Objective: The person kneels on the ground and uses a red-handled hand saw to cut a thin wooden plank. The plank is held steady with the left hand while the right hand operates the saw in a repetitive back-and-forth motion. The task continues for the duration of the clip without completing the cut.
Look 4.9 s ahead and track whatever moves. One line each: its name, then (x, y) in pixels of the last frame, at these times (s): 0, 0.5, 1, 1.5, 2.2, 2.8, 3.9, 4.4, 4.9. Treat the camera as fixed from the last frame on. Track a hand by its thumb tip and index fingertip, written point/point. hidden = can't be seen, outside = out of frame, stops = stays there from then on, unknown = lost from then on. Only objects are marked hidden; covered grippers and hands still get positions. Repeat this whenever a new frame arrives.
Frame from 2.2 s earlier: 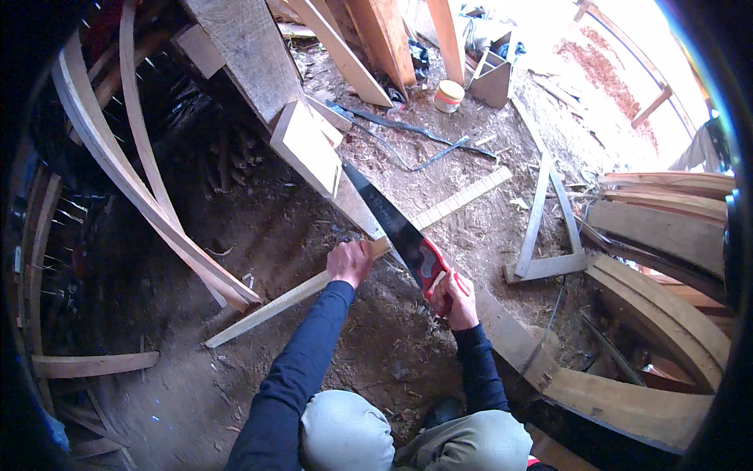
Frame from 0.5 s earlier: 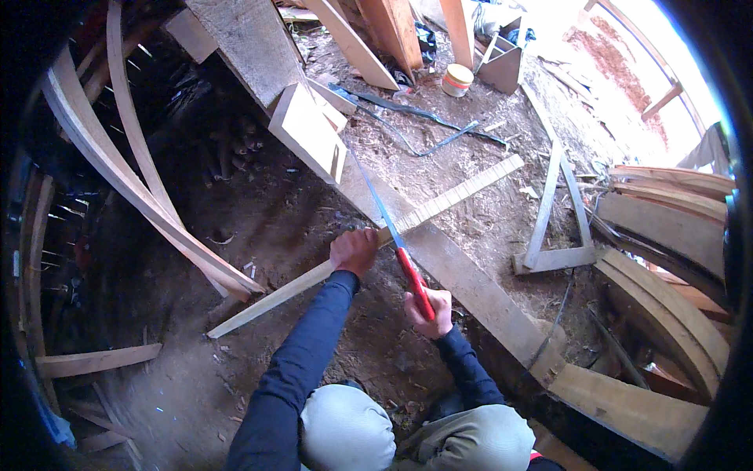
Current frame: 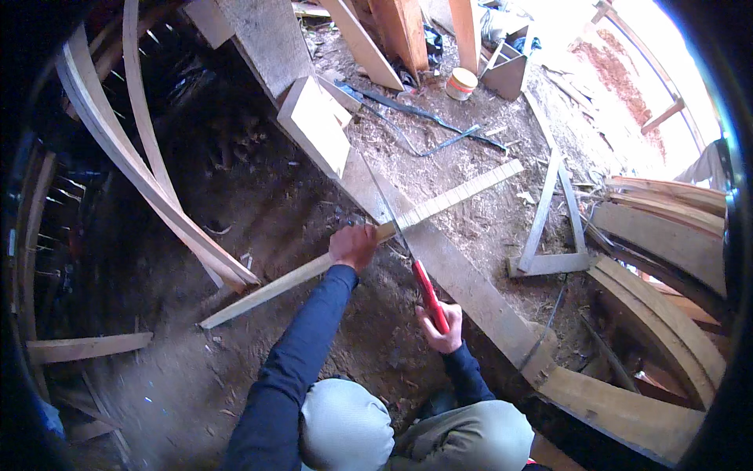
red-handled hand saw: (408, 247) (408, 245) (415, 256) (417, 259) (431, 288) (439, 275) (423, 269) (433, 282) (425, 272)
thin wooden plank: (376, 234) (377, 234) (377, 243) (377, 240) (380, 254) (374, 258) (387, 251) stops
left hand: (373, 228)/(365, 240) (386, 241)/(372, 232) (377, 254)/(365, 248) (377, 250)/(365, 245) (385, 263)/(371, 257) (363, 273)/(345, 248) (386, 258)/(376, 258) stops
right hand: (421, 310)/(431, 320) (417, 311)/(426, 319) (421, 320)/(432, 331) (423, 327)/(431, 338) (439, 352)/(444, 359) (450, 338)/(458, 346) (435, 331)/(444, 341) (437, 341)/(448, 352) (439, 335)/(447, 344)

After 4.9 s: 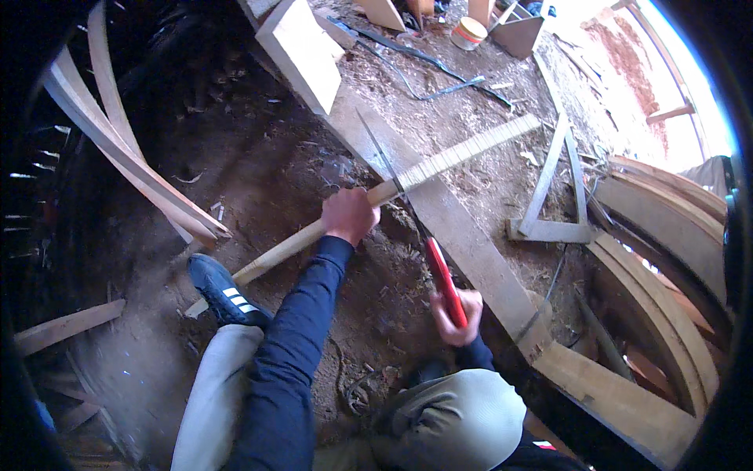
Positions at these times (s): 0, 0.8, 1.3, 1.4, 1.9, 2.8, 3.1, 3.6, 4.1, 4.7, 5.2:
red-handled hand saw: (421, 226) (410, 214) (404, 211) (426, 234) (422, 232) (409, 216) (421, 222) (403, 186) (416, 222) (408, 202) (404, 213)
right hand: (434, 300)/(443, 312) (426, 293)/(433, 300) (423, 291)/(433, 301) (432, 306)/(441, 318) (430, 302)/(439, 314) (422, 291)/(434, 301) (424, 297)/(436, 307) (409, 270)/(420, 279) (425, 298)/(436, 309) (417, 284)/(429, 293) (417, 295)/(428, 302)

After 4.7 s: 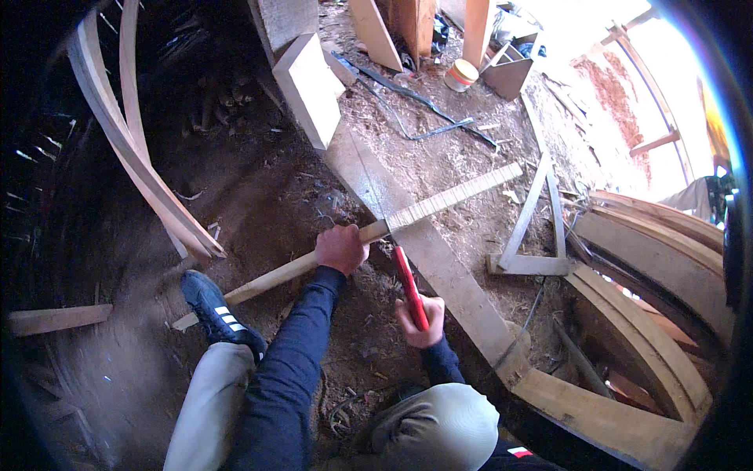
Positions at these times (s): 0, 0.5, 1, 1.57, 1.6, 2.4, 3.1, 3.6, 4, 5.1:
red-handled hand saw: (392, 234) (388, 245) (407, 273) (410, 274) (413, 275) (396, 255) (406, 262) (384, 225) (381, 227) (406, 272)
right hand: (399, 310)/(410, 319) (398, 320)/(408, 328) (415, 341)/(425, 349) (414, 347)/(429, 357) (413, 348)/(429, 358) (409, 326)/(421, 335) (413, 330)/(424, 341) (398, 305)/(407, 312) (396, 309)/(404, 314) (417, 347)/(429, 354)

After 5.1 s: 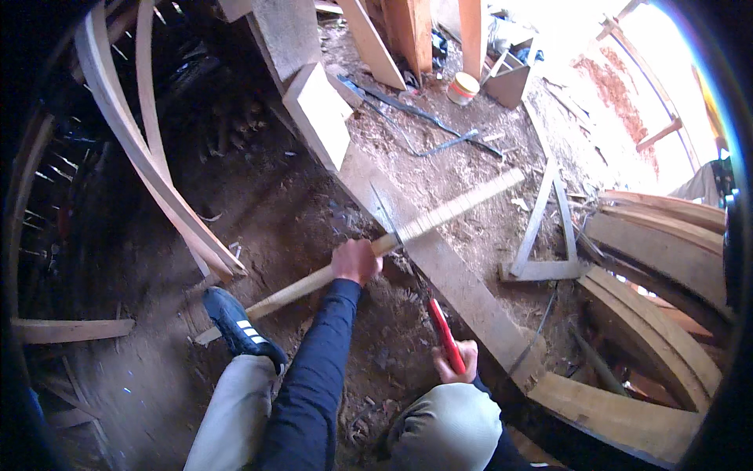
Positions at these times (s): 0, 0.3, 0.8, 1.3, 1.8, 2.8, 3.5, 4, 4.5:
red-handled hand saw: (424, 284) (402, 242) (400, 251) (412, 266) (419, 284) (421, 273) (412, 277) (425, 293) (414, 262)
right hand: (435, 356)/(446, 361) (413, 314)/(422, 318) (413, 325)/(423, 329) (421, 338)/(429, 343) (430, 351)/(439, 357) (426, 339)/(436, 344) (423, 348)/(432, 353) (430, 356)/(438, 360) (420, 330)/(430, 335)

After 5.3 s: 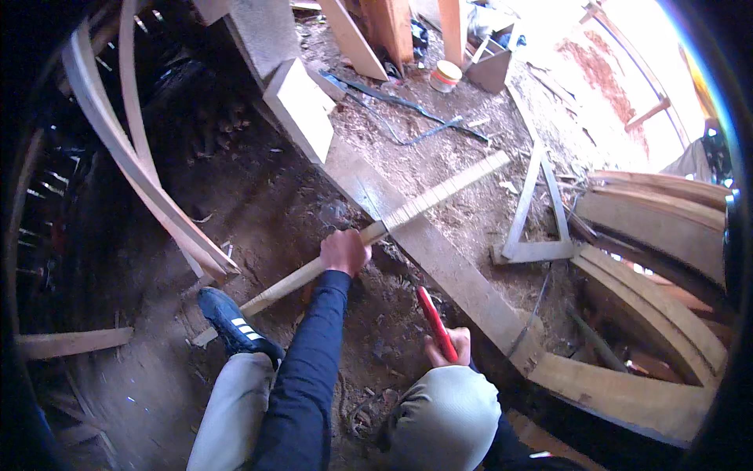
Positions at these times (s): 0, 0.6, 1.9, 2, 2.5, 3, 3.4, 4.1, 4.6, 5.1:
red-handled hand saw: (412, 273) (385, 240) (389, 240) (394, 247) (406, 264) (416, 277) (388, 247) (389, 244) (391, 247) (413, 265)
right hand: (424, 339)/(435, 347) (407, 313)/(419, 320) (409, 314)/(420, 318) (409, 318)/(421, 323) (422, 336)/(432, 341) (428, 339)/(438, 345) (399, 311)/(412, 318) (400, 317)/(412, 307) (397, 312)/(408, 312) (433, 320)/(439, 327)

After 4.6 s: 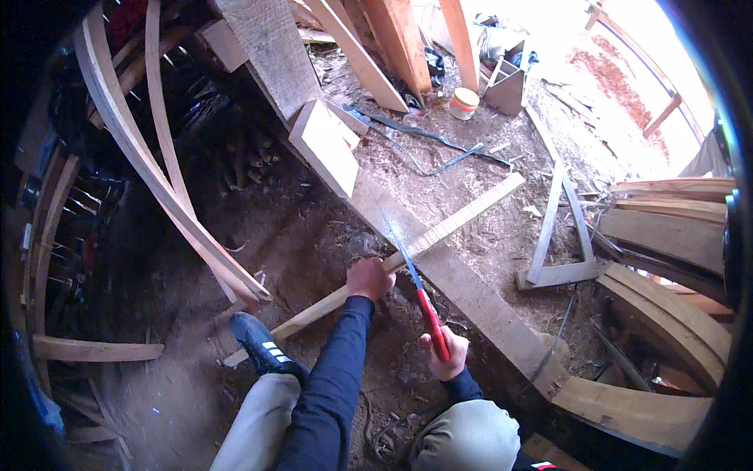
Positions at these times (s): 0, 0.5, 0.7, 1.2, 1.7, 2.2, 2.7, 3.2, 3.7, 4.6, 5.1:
red-handled hand saw: (415, 277) (437, 294) (433, 302) (428, 298) (436, 304) (433, 301) (466, 255) (421, 265) (438, 272) (422, 277) (423, 280)
right hand: (420, 338)/(432, 339) (456, 346)/(461, 353) (449, 357)/(455, 362) (451, 353)/(456, 357) (456, 355)/(463, 362) (449, 360)/(451, 359) (484, 337)/(493, 345) (440, 320)/(444, 322) (454, 337)/(458, 337) (444, 326)/(450, 331) (437, 327)/(446, 334)

